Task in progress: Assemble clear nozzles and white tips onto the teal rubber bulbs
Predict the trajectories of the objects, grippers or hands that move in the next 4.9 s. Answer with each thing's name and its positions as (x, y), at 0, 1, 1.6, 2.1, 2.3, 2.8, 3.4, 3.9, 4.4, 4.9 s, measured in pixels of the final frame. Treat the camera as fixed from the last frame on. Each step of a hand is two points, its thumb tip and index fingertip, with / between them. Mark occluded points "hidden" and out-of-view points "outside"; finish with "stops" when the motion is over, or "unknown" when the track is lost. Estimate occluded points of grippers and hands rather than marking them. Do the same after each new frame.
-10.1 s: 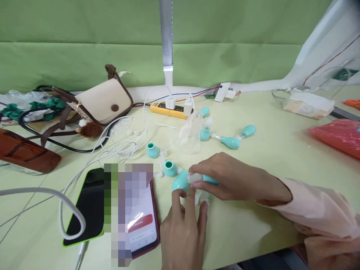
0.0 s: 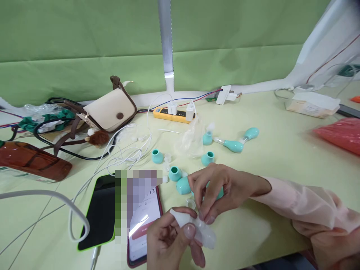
clear plastic nozzle: (202, 232) (198, 243) (200, 248) (196, 241) (196, 240) (200, 241) (198, 236) (194, 236) (198, 240) (191, 235)
white tip: (180, 218) (179, 217) (184, 216) (183, 213) (184, 212) (191, 213) (189, 212) (186, 211) (192, 213) (188, 211)
left hand: (196, 219)/(197, 219) (187, 218)/(190, 217) (189, 219)/(194, 221) (185, 212)/(193, 220) (183, 210)/(191, 216) (190, 209)/(195, 220) (186, 210)/(185, 219) (185, 210)/(193, 217) (190, 210)/(194, 221) (184, 203)/(195, 220)
right hand: (211, 235)/(202, 225) (204, 229)/(203, 228) (225, 255)/(209, 234) (215, 247)/(202, 231) (217, 246)/(205, 232) (213, 231)/(211, 234) (205, 221)/(209, 227) (206, 235)/(204, 226) (215, 237)/(199, 224) (209, 243)/(199, 224)

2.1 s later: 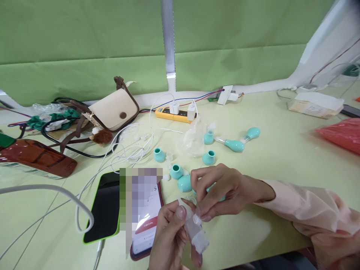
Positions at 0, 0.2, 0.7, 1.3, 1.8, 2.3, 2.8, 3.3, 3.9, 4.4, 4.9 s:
clear plastic nozzle: (197, 233) (197, 233) (201, 233) (199, 230) (195, 228) (198, 233) (192, 228) (196, 227) (193, 226) (190, 212) (188, 195)
white tip: (184, 208) (185, 207) (192, 207) (190, 207) (187, 205) (194, 208) (189, 206) (192, 207) (189, 206) (174, 201) (170, 198)
left hand: (186, 206)/(194, 215) (184, 205)/(192, 212) (191, 205)/(196, 215) (187, 206)/(187, 214) (186, 205)/(193, 212) (191, 206)/(194, 216) (185, 199)/(196, 214) (190, 200)/(197, 217) (186, 199)/(196, 221) (177, 200)/(185, 199) (180, 197)/(176, 190)
right hand: (214, 238)/(203, 224) (216, 236)/(205, 226) (213, 224)/(211, 227) (205, 215)/(209, 221) (206, 227)/(204, 220) (215, 230)/(200, 219) (209, 234)/(199, 218) (210, 226)/(208, 225) (202, 213)/(205, 219) (200, 172)/(202, 176) (199, 162)/(200, 167)

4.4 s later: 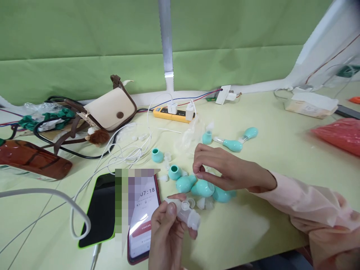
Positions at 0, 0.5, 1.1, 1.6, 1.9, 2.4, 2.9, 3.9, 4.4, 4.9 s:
teal rubber bulb: (207, 138) (207, 138) (207, 138) (207, 138) (207, 138) (207, 138) (207, 138) (214, 129) (215, 210) (222, 187)
clear plastic nozzle: (188, 214) (186, 197) (201, 205) (205, 194) (203, 184) (206, 167) (209, 175) (209, 175) (209, 175) hidden
white tip: (173, 205) (168, 201) (183, 213) (172, 209) (176, 203) (176, 193) (180, 200) (180, 200) (180, 200) hidden
clear plastic nozzle: (209, 131) (209, 131) (209, 131) (209, 131) (209, 131) (209, 131) (213, 127) (222, 120) (198, 217) (203, 193)
white tip: (210, 126) (210, 126) (210, 126) (210, 126) (210, 126) (210, 126) (210, 126) (231, 115) (183, 224) (182, 204)
left hand: (176, 202)/(184, 201) (178, 199)/(175, 192) (199, 217)/(185, 204) (168, 209)/(176, 202) (171, 208)/(173, 202) (171, 204)/(179, 193) (176, 204)/(184, 207) (181, 202)/(182, 193) unknown
right hand: (198, 173)/(201, 178) (197, 162)/(199, 168) (203, 222)/(193, 208) (209, 205)/(198, 196) (203, 191)/(196, 185) (206, 164)/(201, 165) (209, 149)/(207, 149) (220, 125)/(232, 125) (198, 230)/(192, 210) (204, 204)/(197, 193)

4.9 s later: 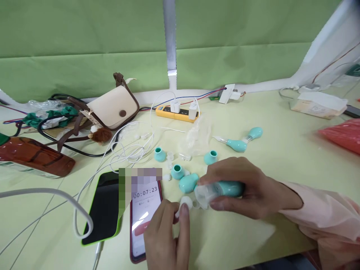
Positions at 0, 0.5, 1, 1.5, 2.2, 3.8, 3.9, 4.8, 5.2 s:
teal rubber bulb: (229, 189) (220, 179) (220, 197) (220, 207) (219, 222) (219, 222) (220, 222) (215, 205) (215, 210)
clear plastic nozzle: (207, 194) (198, 184) (193, 184) (191, 194) (192, 197) (198, 198) (199, 197) (190, 199) (191, 201)
left hand: (185, 208)/(188, 219) (185, 201)/(184, 192) (185, 201)/(187, 194) (186, 214)/(185, 209) (186, 218)/(197, 211) (189, 220)/(188, 209) (186, 219)/(186, 207) (180, 214)/(190, 216) (179, 216)/(191, 217)
right hand: (209, 206)/(202, 193) (204, 199)/(206, 184) (196, 176)/(200, 194) (195, 199)/(199, 201) (199, 191)/(201, 205) (210, 203)/(205, 206) (212, 201)/(208, 207) (202, 208)/(197, 201) (203, 207)/(200, 203)

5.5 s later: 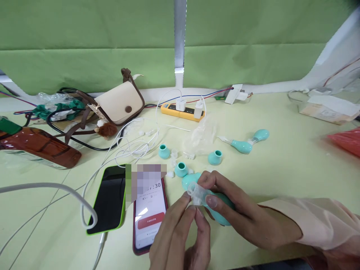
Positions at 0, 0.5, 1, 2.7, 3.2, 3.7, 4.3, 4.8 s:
teal rubber bulb: (221, 209) (220, 210) (219, 206) (232, 227) (222, 215) (232, 160) (240, 165) (238, 165)
clear plastic nozzle: (198, 194) (199, 190) (199, 189) (202, 232) (195, 220) (168, 199) (184, 196) hidden
left hand: (190, 210)/(196, 207) (192, 209)/(204, 204) (193, 207)/(197, 201) unknown
right hand: (208, 197)/(206, 195) (210, 193)/(207, 194) (208, 192)/(204, 194) (209, 222)/(222, 223) (203, 206)/(213, 206) (227, 162)/(215, 149) (236, 163)/(236, 162) (189, 265)/(186, 252)

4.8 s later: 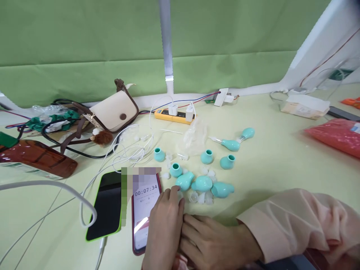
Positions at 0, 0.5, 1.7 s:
left hand: (178, 197)/(181, 195) (183, 196)/(183, 188) unknown
right hand: (186, 258)/(184, 247) (179, 258)/(179, 253) (221, 138)/(221, 135)

